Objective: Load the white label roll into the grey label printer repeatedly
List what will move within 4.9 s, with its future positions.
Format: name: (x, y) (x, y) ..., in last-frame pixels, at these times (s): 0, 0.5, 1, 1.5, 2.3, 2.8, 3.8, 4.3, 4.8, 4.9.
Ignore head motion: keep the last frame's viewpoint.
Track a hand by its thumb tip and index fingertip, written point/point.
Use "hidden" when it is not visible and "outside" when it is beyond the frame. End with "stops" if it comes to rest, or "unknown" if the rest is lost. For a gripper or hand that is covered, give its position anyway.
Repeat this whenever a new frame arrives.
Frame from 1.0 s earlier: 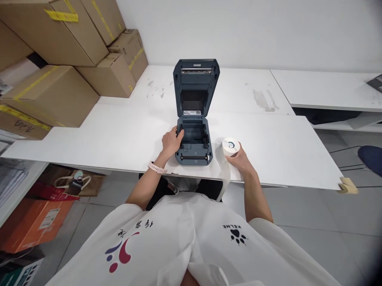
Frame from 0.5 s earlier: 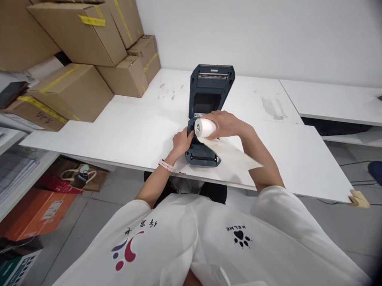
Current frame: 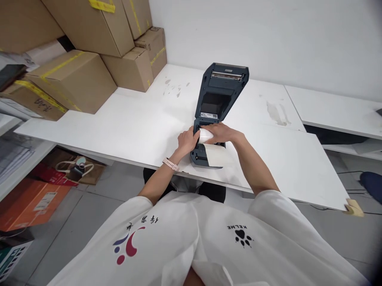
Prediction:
white label roll: (205, 136) (209, 137) (209, 136) (210, 170) (210, 175) (211, 174) (212, 171) (212, 171) (210, 136) (207, 135)
grey label printer: (209, 131) (211, 132) (212, 130) (216, 138) (212, 141) (213, 139) (216, 138) (211, 129) stops
left hand: (199, 131)/(195, 129) (204, 130)/(201, 123) (227, 164)/(221, 146) (199, 171)/(203, 172) (196, 157)/(192, 154) (208, 171)/(200, 182) (200, 153)/(196, 133) (197, 138)/(196, 128) (196, 139)/(199, 132) (195, 139)/(199, 133)
right hand: (205, 144)/(201, 130) (248, 70)/(248, 50) (245, 74)/(240, 55) (230, 141)/(229, 128) (219, 156)/(230, 140) (218, 156)/(217, 147) (233, 157)/(238, 140) (237, 80)/(254, 59) (212, 127)/(210, 118) (206, 138)/(204, 126)

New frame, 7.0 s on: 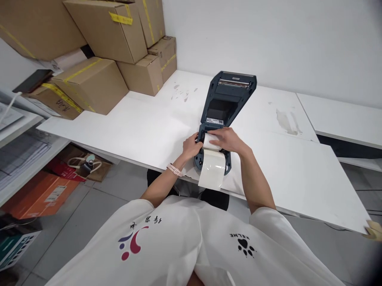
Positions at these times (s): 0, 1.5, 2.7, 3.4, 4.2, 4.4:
white label roll: (211, 142) (213, 177) (213, 177) (213, 177) (211, 140) (208, 140)
grey label printer: (215, 134) (218, 141) (216, 146) (221, 142) (216, 132) (215, 131)
left hand: (200, 144)/(203, 134) (230, 137)/(229, 128) (198, 157)/(197, 147) (199, 148)/(200, 135) (200, 144)/(199, 138) (199, 144)/(199, 138)
right hand: (211, 138)/(209, 132) (207, 147)/(206, 131) (218, 153)/(228, 135) (238, 153)/(246, 136) (207, 138)/(206, 129) (206, 147)/(205, 133)

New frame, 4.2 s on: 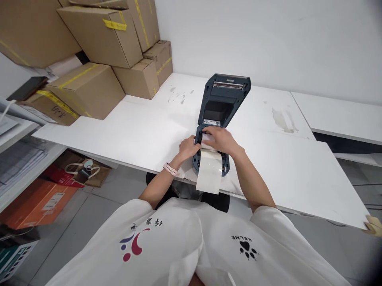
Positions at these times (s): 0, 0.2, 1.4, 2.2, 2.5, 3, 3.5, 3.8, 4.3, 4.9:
white label roll: (208, 142) (206, 142) (239, 154) (212, 142) (209, 139) (209, 182) stops
grey label printer: (213, 133) (213, 133) (213, 136) (212, 133) (212, 134) (213, 135) (215, 145) (215, 145) (214, 148) (214, 148)
left hand: (198, 146)/(197, 140) (197, 146)/(197, 140) (198, 146)/(198, 139) (198, 145)/(197, 139) (199, 145)/(197, 139) (198, 145)/(198, 139) (189, 137)/(189, 131) (216, 147)/(212, 129) (197, 163)/(194, 165) (201, 172)/(199, 188)
right hand: (205, 140)/(203, 131) (203, 149)/(202, 135) (235, 164)/(239, 147) (212, 150)/(210, 134) (207, 143)/(206, 133) (274, 72)/(260, 67) (235, 144)/(226, 137) (221, 152)/(224, 135) (228, 155)/(241, 142) (219, 159)/(213, 156)

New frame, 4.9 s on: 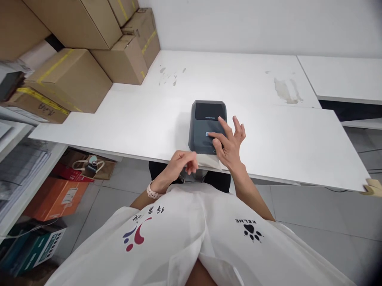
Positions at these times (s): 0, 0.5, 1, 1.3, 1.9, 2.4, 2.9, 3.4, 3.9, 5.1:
white label roll: (208, 162) (208, 162) (208, 162) (208, 162) (205, 121) (250, 131) (247, 115) (204, 121) stops
grey label printer: (208, 127) (209, 125) (211, 117) (208, 114) (209, 114) (208, 117) (208, 116) (208, 113) (208, 115) (209, 126)
left hand: (196, 152)/(196, 168) (196, 148)/(189, 131) (186, 119)/(189, 111) (194, 127)/(191, 119) (192, 127)/(191, 120) (192, 128)/(191, 120) (192, 127)/(191, 119) (192, 127)/(191, 119) (193, 128)/(191, 120) (203, 135)/(197, 123)
right hand: (214, 137)/(209, 135) (219, 151)/(228, 134) (240, 98)/(260, 65) (229, 49)/(256, 7) (204, 131)/(198, 108) (242, 135)/(253, 119) (233, 122)/(234, 109) (204, 127)/(199, 113) (235, 74)/(237, 60) (217, 136)/(228, 122)

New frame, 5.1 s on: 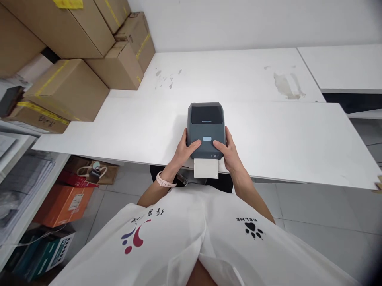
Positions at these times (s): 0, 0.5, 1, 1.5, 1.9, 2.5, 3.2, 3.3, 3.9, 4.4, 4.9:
white label roll: (206, 168) (207, 170) (203, 131) (203, 131) (203, 131) (202, 128) (247, 138) (241, 137) (197, 128) (201, 168) (201, 168)
grey label printer: (206, 131) (205, 132) (206, 131) (207, 124) (204, 119) (204, 118) (205, 120) (204, 122) (204, 117) (204, 120) (204, 132)
left hand: (200, 141)/(193, 128) (205, 168)/(198, 177) (183, 147)/(184, 142) (182, 132)/(187, 120) (191, 132)/(188, 123) (190, 132)/(189, 125) (189, 132)/(189, 124) (189, 132)/(189, 124) (190, 132)/(189, 124) (190, 133)/(190, 125) (174, 132)/(176, 128)
right hand: (214, 141)/(225, 125) (213, 140)/(228, 124) (211, 138)/(224, 118) (232, 129)/(238, 105) (215, 76)/(244, 35) (204, 138)/(198, 116) (238, 144)/(248, 131) unknown

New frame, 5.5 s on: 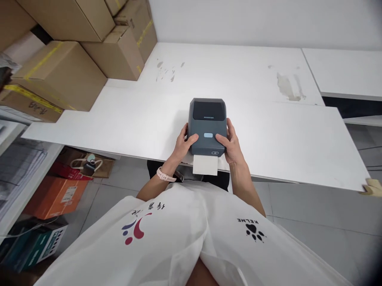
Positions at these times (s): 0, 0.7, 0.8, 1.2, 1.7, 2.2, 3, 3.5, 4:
white label roll: (205, 164) (207, 164) (205, 165) (205, 165) (205, 165) (205, 165) (203, 123) (244, 119) (248, 127)
grey label printer: (207, 127) (207, 127) (207, 129) (208, 128) (208, 128) (208, 128) (207, 115) (206, 118) (205, 119)
left hand: (197, 133)/(192, 121) (198, 159)/(188, 168) (191, 154)/(188, 164) unknown
right hand: (216, 134)/(228, 117) (210, 133)/(228, 108) (208, 133)/(223, 107) (223, 141)/(229, 126) (231, 137)/(241, 115) (231, 145)/(229, 131) (203, 119)/(201, 107) (233, 133)/(240, 106) (237, 134)/(246, 123)

